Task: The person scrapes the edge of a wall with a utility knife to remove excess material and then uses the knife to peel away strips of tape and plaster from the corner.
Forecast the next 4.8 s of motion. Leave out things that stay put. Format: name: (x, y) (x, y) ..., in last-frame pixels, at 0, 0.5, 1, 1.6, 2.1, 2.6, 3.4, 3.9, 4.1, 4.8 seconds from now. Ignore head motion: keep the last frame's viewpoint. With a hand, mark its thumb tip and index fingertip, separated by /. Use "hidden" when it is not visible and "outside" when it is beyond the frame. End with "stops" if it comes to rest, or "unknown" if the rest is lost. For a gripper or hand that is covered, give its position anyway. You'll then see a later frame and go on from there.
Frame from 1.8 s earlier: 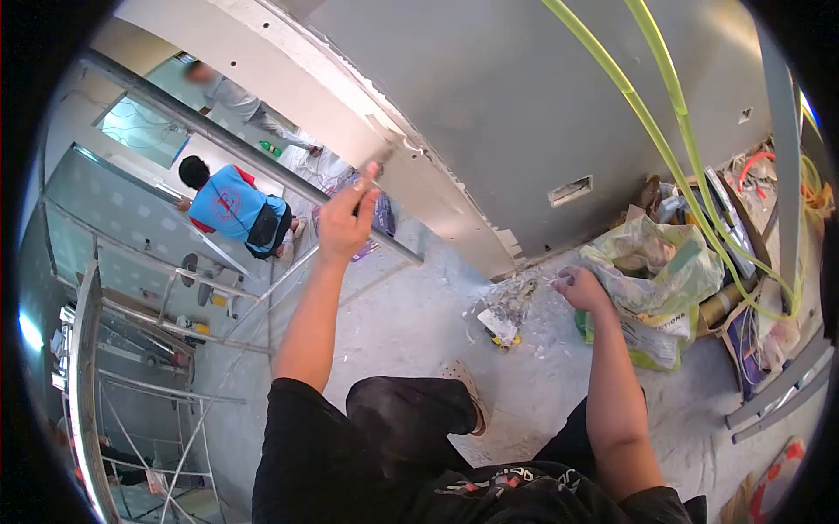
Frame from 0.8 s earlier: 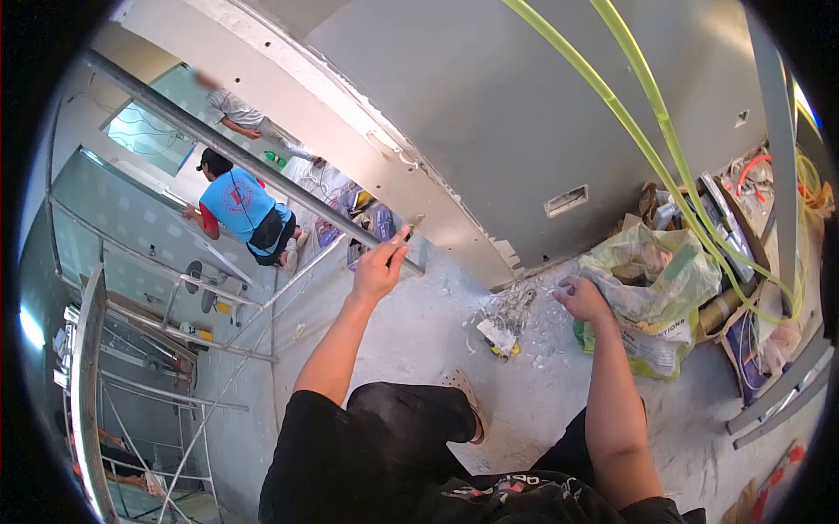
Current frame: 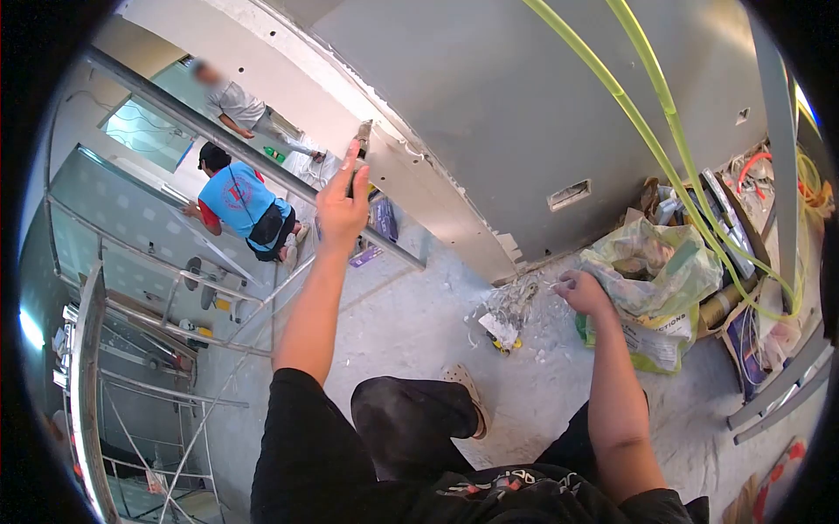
utility knife: (359, 151) (363, 184) (359, 154) (374, 208) (348, 145) (417, 235) (371, 161) (388, 166) (426, 217) (371, 162)
left hand: (368, 167)/(361, 142) (367, 201)/(362, 179) (368, 172)/(359, 147) (377, 223)/(371, 201) (348, 162)/(352, 135) (406, 251)/(415, 231) (369, 185)/(370, 161) (396, 184)/(392, 158) (422, 228)/(422, 205) (376, 179)/(372, 155)

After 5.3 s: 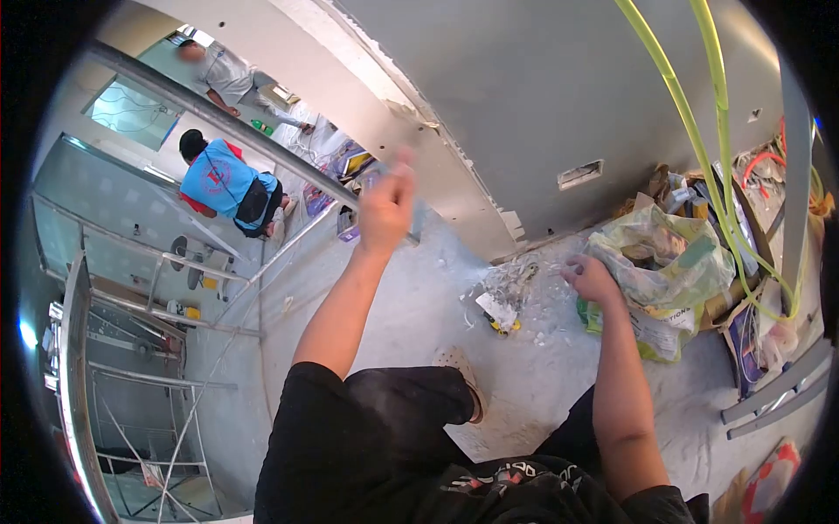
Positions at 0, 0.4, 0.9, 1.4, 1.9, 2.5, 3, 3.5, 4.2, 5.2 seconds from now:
utility knife: (405, 160) (375, 143) (408, 148) (356, 135) (374, 131) (372, 153) (365, 127) (383, 192) (371, 135) (370, 129)
left hand: (409, 185)/(406, 157) (377, 165)/(372, 139) (408, 180)/(411, 152) (360, 157)/(355, 127) (383, 150)/(378, 120) (375, 172)/(372, 144) (373, 147)/(369, 116) (385, 209)/(384, 189) (374, 152)/(372, 125) (373, 148)/(378, 117)

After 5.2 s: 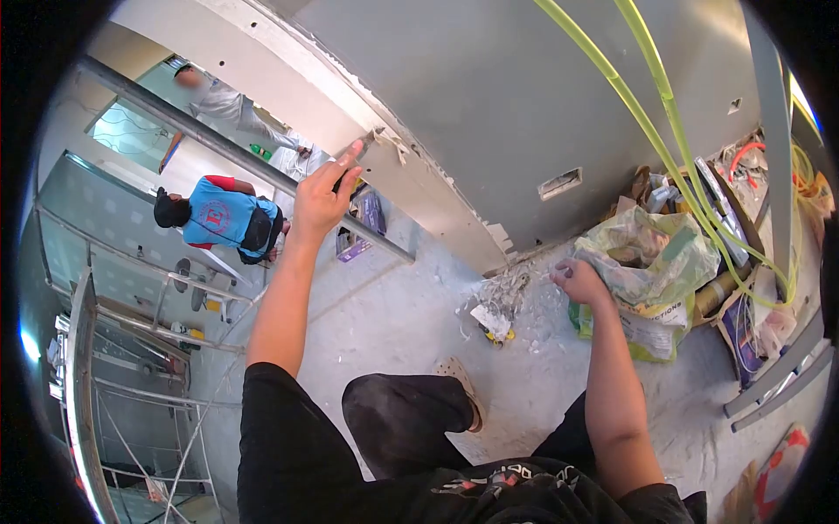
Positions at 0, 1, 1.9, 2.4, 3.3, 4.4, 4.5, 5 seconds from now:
utility knife: (357, 153) (375, 159) (409, 243) (372, 163) (376, 193) (389, 200) (372, 177) (380, 171)
left hand: (360, 170)/(363, 142) (378, 179)/(374, 154) (412, 255)/(418, 234) (376, 178)/(375, 153) (379, 210)/(376, 186) (392, 216)/(387, 194) (376, 194)/(369, 171) (390, 186)/(381, 162)

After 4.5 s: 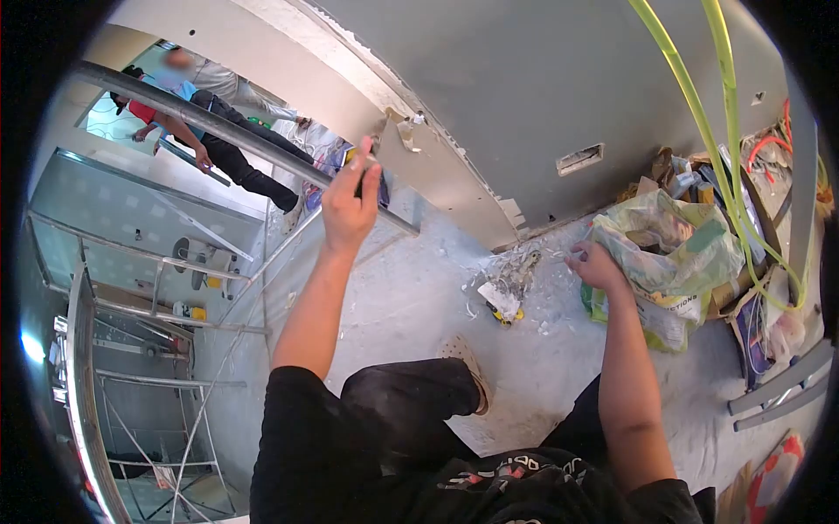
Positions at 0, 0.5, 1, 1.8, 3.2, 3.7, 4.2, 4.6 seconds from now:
utility knife: (372, 148) (381, 141) (369, 165) (403, 203) (360, 145) (382, 153) (364, 148) (379, 149)
left hand: (376, 167)/(369, 141) (393, 157)/(382, 131) (376, 184)/(369, 158) (407, 215)/(405, 194) (365, 163)/(359, 133) (387, 174)/(377, 148) (367, 164)/(366, 135) (383, 162)/(379, 135)

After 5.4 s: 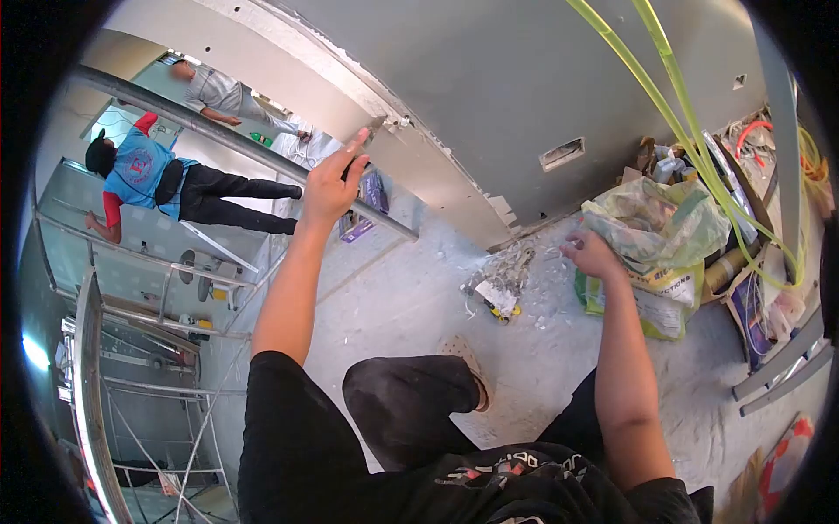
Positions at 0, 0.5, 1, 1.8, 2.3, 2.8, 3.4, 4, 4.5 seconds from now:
utility knife: (363, 141) (418, 201) (371, 145) (413, 198) (381, 140) (387, 146) (375, 152) (399, 159) (379, 156)
left hand: (363, 158)/(365, 130) (408, 218)/(410, 198) (372, 161)/(371, 134) (410, 213)/(414, 190) (380, 157)/(381, 132) (392, 161)/(391, 138) (373, 170)/(372, 145) (412, 186)/(414, 161) (380, 173)/(380, 146)

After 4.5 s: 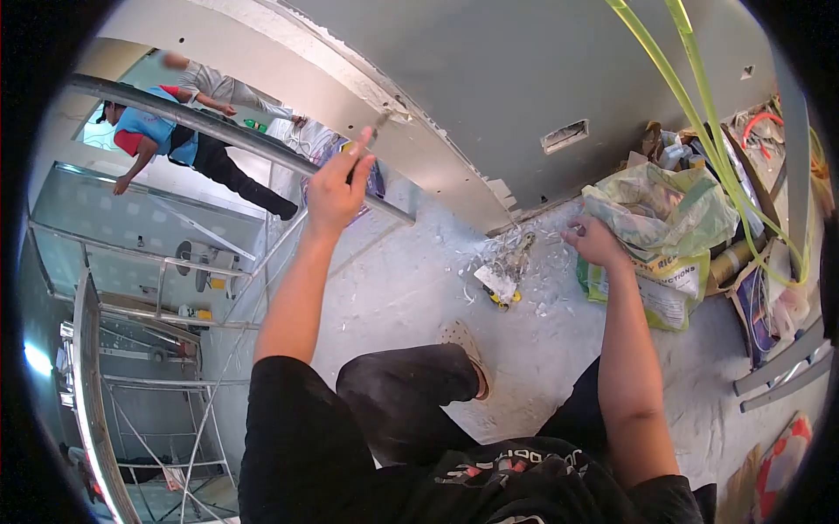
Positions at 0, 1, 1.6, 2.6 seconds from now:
utility knife: (368, 140) (408, 166) (367, 126) (376, 140)
left hand: (370, 158)/(369, 130) (405, 185)/(406, 162) (366, 146)/(372, 118) (379, 156)/(372, 132)

